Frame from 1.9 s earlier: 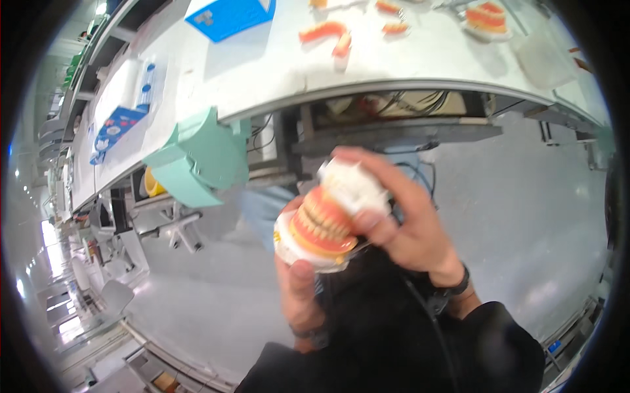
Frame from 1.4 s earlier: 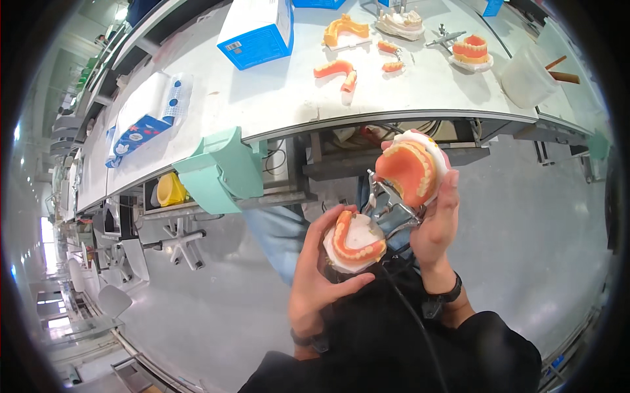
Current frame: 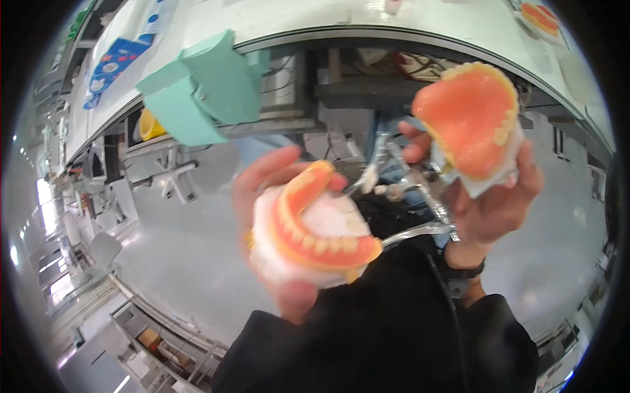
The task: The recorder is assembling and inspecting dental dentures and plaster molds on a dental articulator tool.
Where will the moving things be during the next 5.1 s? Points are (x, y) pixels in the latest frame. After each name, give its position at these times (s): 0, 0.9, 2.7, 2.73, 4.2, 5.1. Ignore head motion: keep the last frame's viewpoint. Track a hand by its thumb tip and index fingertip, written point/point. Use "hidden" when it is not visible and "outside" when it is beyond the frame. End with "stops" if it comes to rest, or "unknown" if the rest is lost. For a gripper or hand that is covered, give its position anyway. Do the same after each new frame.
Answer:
pink U-shaped lower denture: (305, 241) (330, 296) (359, 203) (362, 201) (370, 203) (395, 203)
pink full-palate upper denture: (469, 118) (455, 135) (512, 144) (512, 139) (421, 156) (453, 156)
yellow upper jaw cast on white base: (478, 150) (432, 151) (527, 113) (528, 110) (442, 152) (494, 139)
articulator base with yellow lower jaw cast: (313, 236) (319, 288) (379, 188) (385, 185) (388, 139) (447, 161)
articulator top arm with white plaster mount: (482, 167) (422, 160) (538, 103) (537, 97) (467, 155) (519, 137)
left hand: (287, 313)/(277, 145) (413, 366)/(281, 210) (394, 225)/(365, 122) (391, 219)/(371, 127) (425, 210)/(389, 148) (454, 195)/(434, 79)
right hand: (539, 145)/(447, 90) (502, 143)/(425, 91) (587, 152)/(512, 58) (586, 143)/(509, 54) (453, 201)/(443, 94) (547, 165)/(478, 73)

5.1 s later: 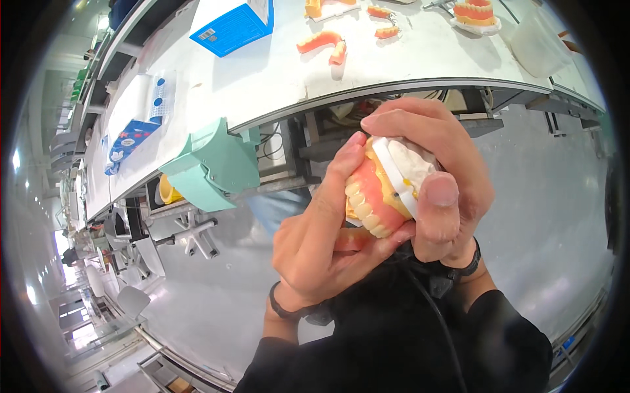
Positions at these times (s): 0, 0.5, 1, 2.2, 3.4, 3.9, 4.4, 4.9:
pink U-shaped lower denture: (351, 239) (362, 231) (362, 222) (334, 186) (244, 80) stops
pink full-palate upper denture: (371, 198) (393, 185) (395, 185) (405, 141) (481, 113) (365, 207) (367, 233) (384, 230)
yellow upper jaw cast on white base: (391, 180) (412, 167) (413, 165) (420, 120) (467, 123) (361, 215) (350, 242) (373, 229)
articulator base with yellow lower jaw cast: (351, 208) (370, 201) (374, 198) (349, 205) (448, 151) (297, 286) (295, 218) (341, 154)
articulator top arm with white plaster mount: (415, 168) (433, 152) (436, 155) (428, 107) hidden (341, 232) (336, 239) (368, 245)
left hand: (403, 222)/(348, 146) (420, 214)/(358, 139) (410, 211)/(375, 129) (313, 155)/(300, 108) (407, 225)/(347, 132) (367, 266)/(312, 209) (327, 232)/(324, 202) (375, 236)/(348, 180)
right hand: (435, 185)/(382, 126) (463, 170)/(403, 115) (428, 180)/(400, 122) (455, 99)/(408, 92) (496, 105)/(462, 92) (389, 179)/(346, 181) (369, 256)/(361, 209) (381, 243)/(389, 218)

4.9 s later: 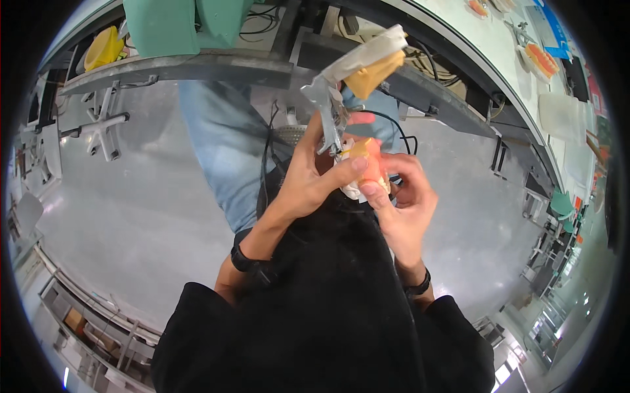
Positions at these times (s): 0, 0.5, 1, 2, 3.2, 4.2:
pink full-palate upper denture: (373, 169) (365, 169) (372, 210) (350, 237) hidden (460, 19)
yellow upper jaw cast on white base: (359, 162) (351, 163) (359, 202) (341, 238) (458, 153) (459, 23)
articulator base with yellow lower jaw cast: (368, 62) (373, 70) (413, 142) (399, 180) hidden hidden
articulator top arm with white plaster mount: (348, 179) (340, 183) (344, 210) (325, 235) (375, 110) hidden
left hand: (373, 170)/(345, 95) (360, 162)/(348, 106) (368, 212)/(364, 152) (347, 253)/(348, 175) (394, 14)/outside unknown
right hand: (363, 182)/(378, 158) (365, 188)/(370, 177) (362, 228)/(363, 194) (353, 258)/(348, 215) (494, 211)/(484, 124) (479, 25)/(504, 21)

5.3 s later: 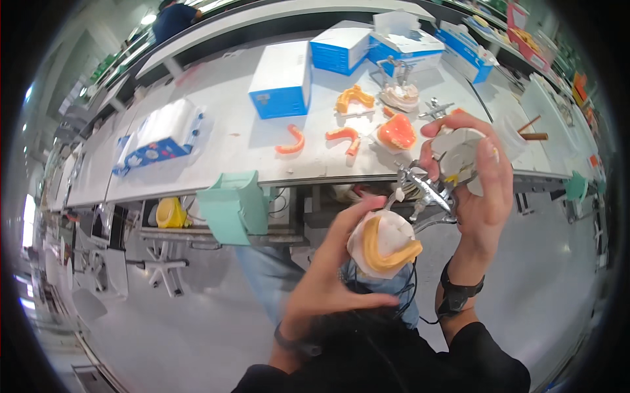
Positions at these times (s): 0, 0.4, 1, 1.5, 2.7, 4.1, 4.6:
yellow upper jaw cast on white base: (396, 140) (396, 140) (396, 140) (399, 141) hidden (340, 256) (330, 266)
articulator base with yellow lower jaw cast: (384, 244) (352, 235) (197, 157) (232, 140) (233, 149) stops
articulator top arm with white plaster mount: (460, 159) (429, 126) (370, 96) (348, 87) stops
left hand: (401, 285)/(382, 193) (386, 253)/(349, 200) (223, 166)/(188, 135) (238, 152)/(223, 129) (363, 272)/(369, 266) (337, 256)/(339, 259) (332, 266)/(340, 266)
right hand: (496, 138)/(454, 119) (445, 97)/(425, 78) (323, 62)/(335, 59) (398, 141)/(418, 106) (364, 304)/(371, 272) (334, 284)/(335, 259) (321, 285)/(316, 248)

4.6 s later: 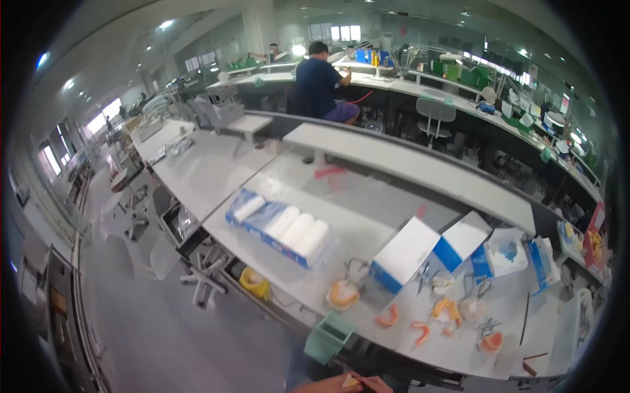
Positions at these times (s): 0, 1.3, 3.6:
left hand: (360, 392)/(363, 392) outside/(404, 391) unknown
right hand: outside/(356, 377) outside unknown

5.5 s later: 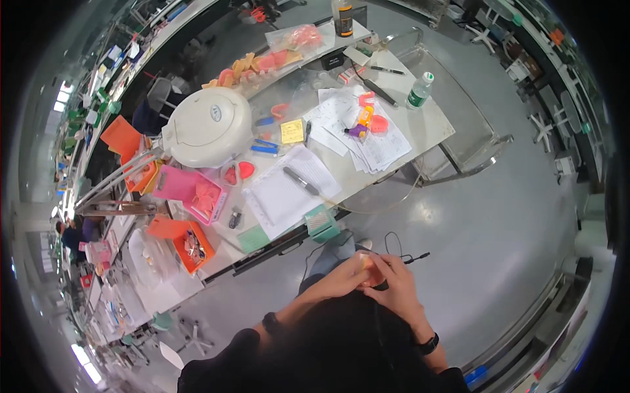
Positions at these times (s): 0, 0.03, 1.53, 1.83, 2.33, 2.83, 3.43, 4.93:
pink full-palate upper denture: (373, 270) (377, 267) (450, 255) (462, 306) (451, 389) outside outside outside
yellow upper jaw cast on white base: (365, 263) (370, 260) (442, 261) (455, 315) (452, 392) outside outside outside
left hand: (370, 270)/(376, 263) (376, 267)/(381, 259) (448, 256)/(433, 247) (457, 307)/(446, 300) (450, 388)/(444, 383) outside outside outside
right hand: (365, 289)/(372, 256) (369, 286)/(377, 253) (462, 261)/(438, 253) (474, 311)/(453, 320) (460, 391)/outside outside outside outside

